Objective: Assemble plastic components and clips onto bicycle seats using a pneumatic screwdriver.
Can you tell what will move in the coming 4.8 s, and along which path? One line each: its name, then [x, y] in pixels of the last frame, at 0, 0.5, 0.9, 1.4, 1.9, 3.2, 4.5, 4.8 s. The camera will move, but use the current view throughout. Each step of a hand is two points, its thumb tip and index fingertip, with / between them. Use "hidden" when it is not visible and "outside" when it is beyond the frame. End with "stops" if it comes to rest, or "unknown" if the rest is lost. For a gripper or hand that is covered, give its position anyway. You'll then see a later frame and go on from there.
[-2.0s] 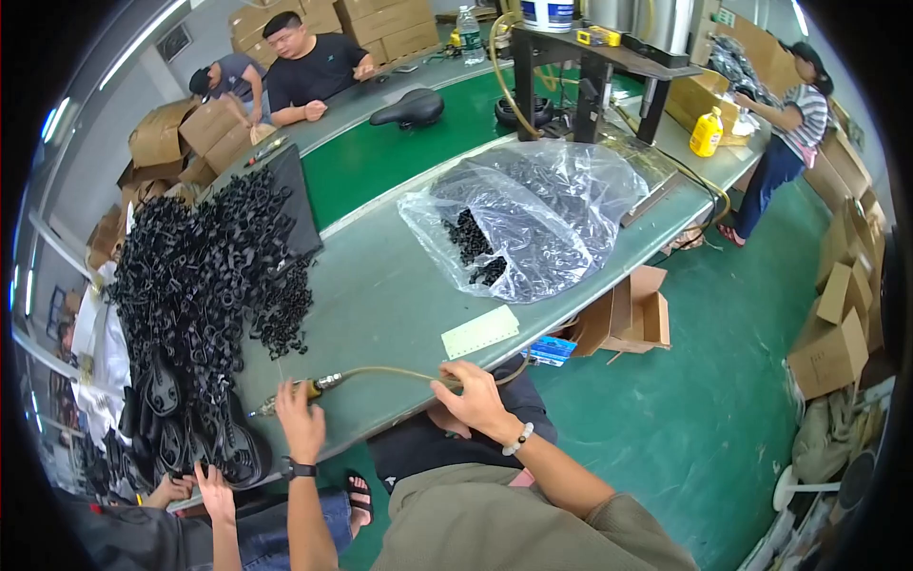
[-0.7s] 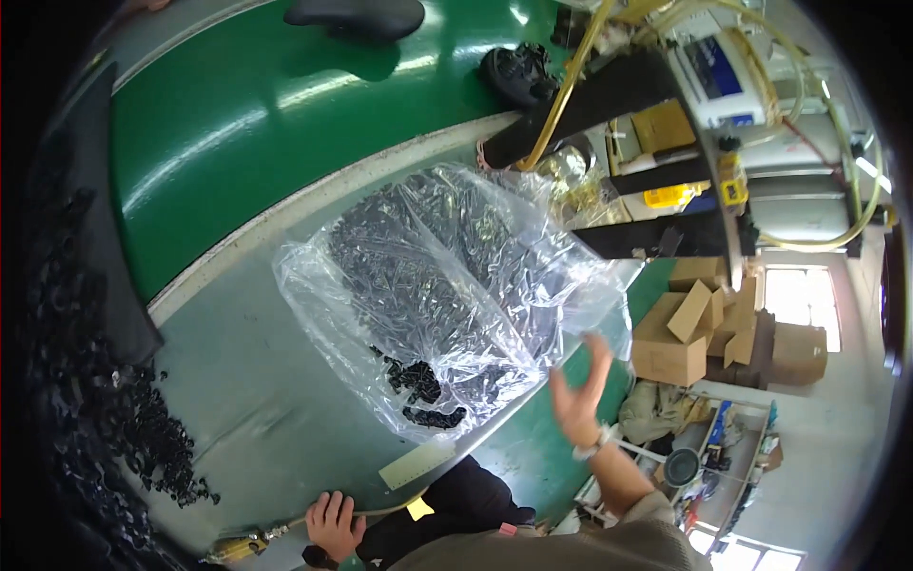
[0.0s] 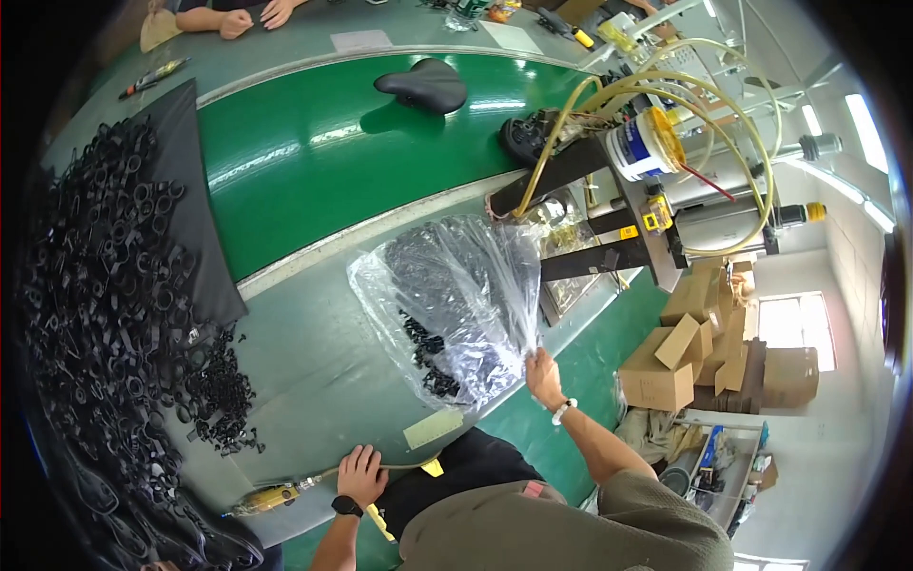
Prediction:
clear plastic bag of screws: [449, 307] [445, 311] [456, 306] [426, 312] [465, 354] [477, 353] [508, 372] [519, 364]
left hand: [383, 471]/[377, 455] [486, 434]/[455, 403] [512, 361]/[507, 351] [475, 381]/[467, 377] [515, 430]/[509, 428] [546, 428]/[546, 412] [577, 343]/[564, 366] [585, 335]/[570, 353]
right hand: [530, 358]/[533, 358] [520, 366]/[520, 368] [531, 364]/[520, 363] [505, 280]/[499, 291] [534, 379]/[524, 377] [515, 416]/[505, 398] [535, 444]/[530, 438] [534, 416]/[530, 406]

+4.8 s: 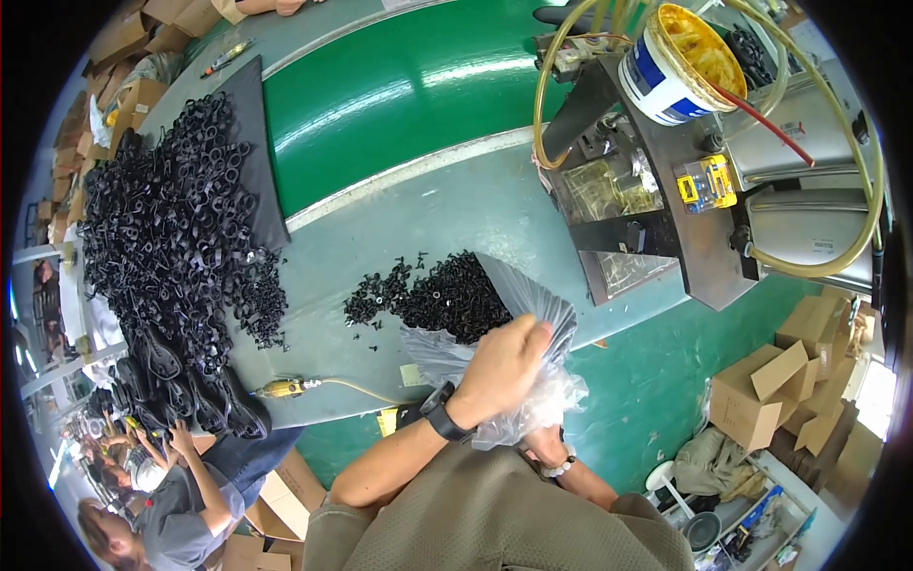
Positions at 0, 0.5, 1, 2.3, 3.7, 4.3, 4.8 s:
clear plastic bag of screws: [492, 335] [498, 339] [510, 371] [542, 378] [532, 378] [508, 370] [506, 374]
left hand: [545, 327]/[528, 343] [433, 353]/[439, 348] [426, 341]/[440, 335] [474, 334]/[482, 329] [488, 320]/[471, 331] [450, 345]/[443, 353] [468, 297]/[451, 297]
right hand: [511, 398]/[514, 386] [518, 388]/[523, 373] [541, 421]/[554, 385] [579, 414]/[582, 405] [522, 425]/[536, 419] [511, 424]/[525, 412] [502, 418]/[517, 407]

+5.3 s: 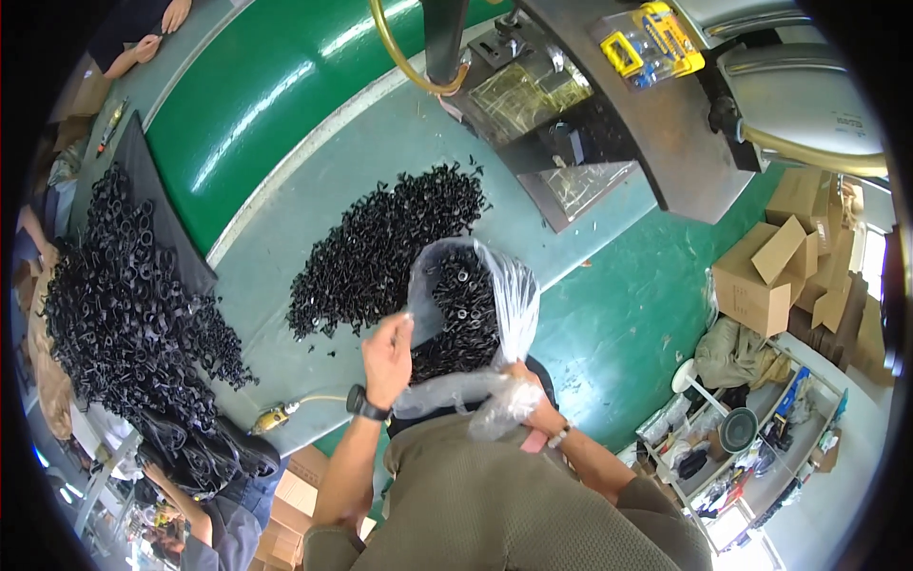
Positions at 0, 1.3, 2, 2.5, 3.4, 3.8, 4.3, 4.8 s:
clear plastic bag of screws: [468, 335] [173, 228] [144, 76] [165, 83] hidden hidden hidden hidden
pile of black screws: [374, 254] [374, 254] [374, 254] [374, 254] [374, 254] [381, 252] [389, 232] [411, 221]
left hand: [410, 323]/[408, 317] [170, 217]/[179, 213] [148, 68]/[152, 66] [161, 72]/[163, 67] [320, 322]/[288, 315] [338, 299]/[308, 292] [372, 264]/[340, 253] [347, 254]/[315, 238]
right hand: [510, 369]/[502, 380] [250, 164]/[250, 177] [175, 38]/[177, 39] [192, 37]/[204, 27] [448, 267]/[474, 225] [410, 285]/[433, 239] [418, 254]/[437, 217] [472, 227]/[490, 200]

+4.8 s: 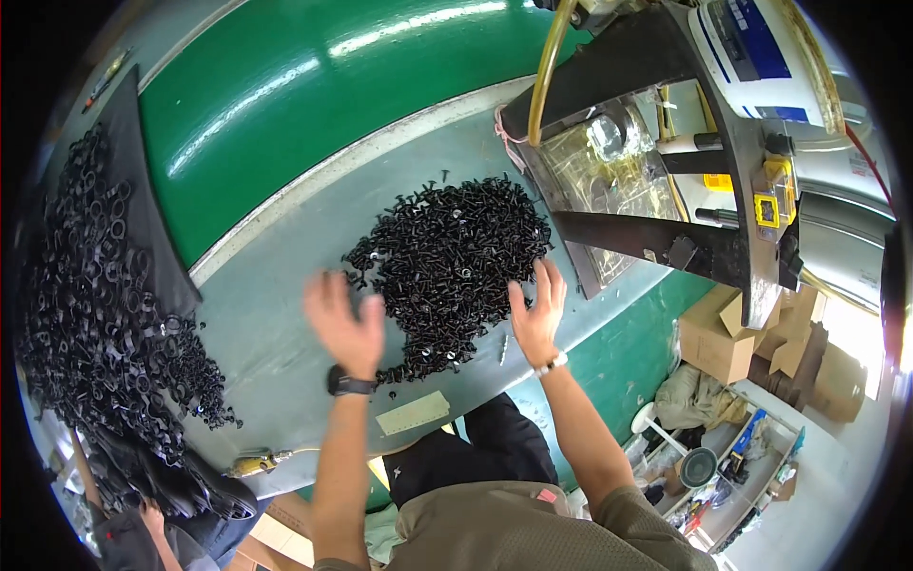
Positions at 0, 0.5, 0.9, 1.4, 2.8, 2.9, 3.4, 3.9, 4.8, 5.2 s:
pile of black screws: [449, 268] [458, 261] [467, 260] [465, 257] [473, 268] [469, 277] [480, 266] [468, 271] stops
small metal screwdriver bit: [504, 348] [519, 338] [526, 336] [523, 340] [545, 322] [543, 319] [539, 314] [539, 309] [539, 337] [539, 337]
left hand: [376, 297]/[337, 272] [426, 261]/[391, 231] [435, 313]/[389, 275] [444, 348]/[403, 320] [457, 359]/[432, 316] [462, 363]/[439, 318] [495, 325]/[473, 291] [376, 423]/[370, 428] [367, 488]/[367, 474] [368, 457]/[358, 454]
right hand: [513, 285]/[538, 260] [510, 338]/[518, 324] [523, 331]/[526, 321] [518, 338]/[521, 331] [541, 325]/[549, 318] [538, 321]/[546, 315] [537, 314]/[544, 306] [534, 309]/[546, 303] [378, 491]/[374, 476] [366, 491]/[357, 466]

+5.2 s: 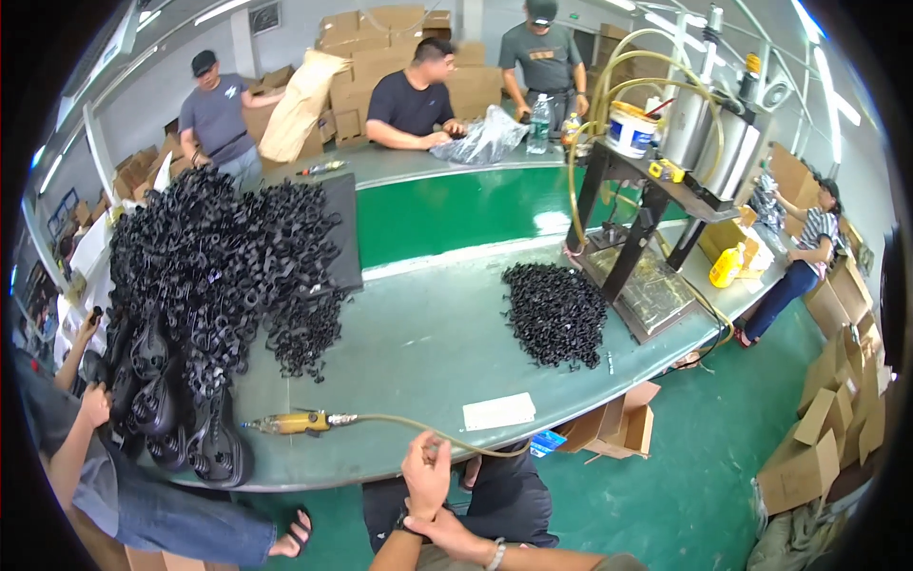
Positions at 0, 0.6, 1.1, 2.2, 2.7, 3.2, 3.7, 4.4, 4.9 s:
yellow pneumatic screwdriver: [297, 423] [301, 419] [306, 439] [306, 413] [334, 416] [480, 411] [474, 385] [511, 377] [547, 416]
left hand: [442, 443]/[434, 436] [326, 427]/[307, 411] [338, 449]/[320, 437] [332, 425]/[316, 396] [360, 427]/[339, 402] [437, 421]/[414, 394] [397, 419]/[392, 422] stops
right hand: [404, 520]/[404, 501] [457, 538]/[458, 535] [469, 534]/[473, 536] [405, 501]/[408, 492] [369, 469]/[371, 456] [445, 418]/[463, 381] [443, 407]/[452, 378] [500, 391]/[496, 386] [531, 433]/[546, 431]

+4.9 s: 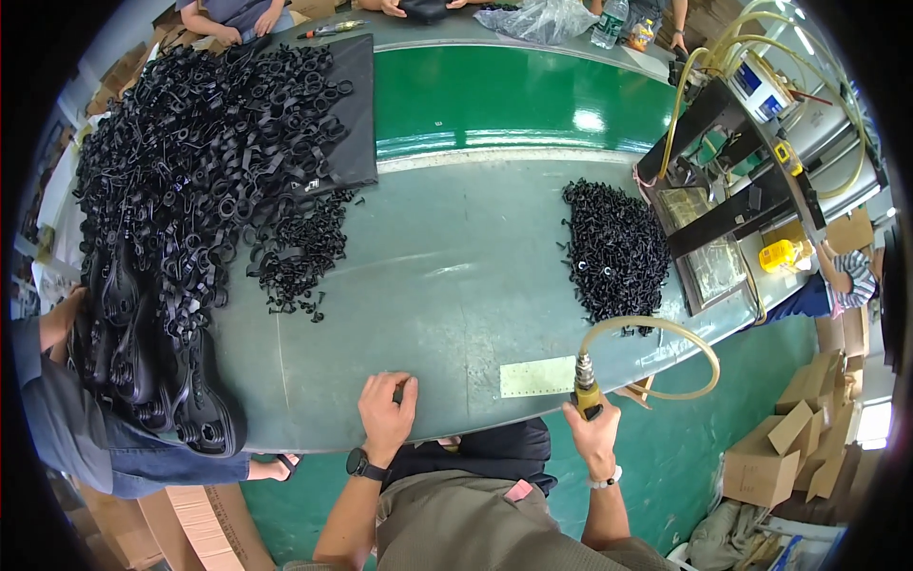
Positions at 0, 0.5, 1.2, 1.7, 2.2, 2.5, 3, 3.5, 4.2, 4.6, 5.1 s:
yellow pneumatic screwdriver: [586, 393] [571, 394] [528, 405] [546, 399] [537, 399] [559, 404] [570, 401] [573, 385] [550, 368] stops
left hand: [412, 381]/[407, 381] [406, 382]/[401, 382] [420, 450]/[416, 446] [364, 468]/[359, 469] [361, 448]/[355, 445] [322, 318]/[307, 308] [417, 413]/[427, 417] [416, 406]/[426, 400] [397, 393]/[390, 397] stops
right hand: [563, 404]/[577, 401] [538, 406]/[545, 404] [500, 424]/[508, 410] [521, 418]/[519, 406] [521, 419]/[512, 392] [566, 422]/[517, 369] [634, 416]/[556, 364] [636, 385]/[570, 355] [579, 351]/[538, 359] stops

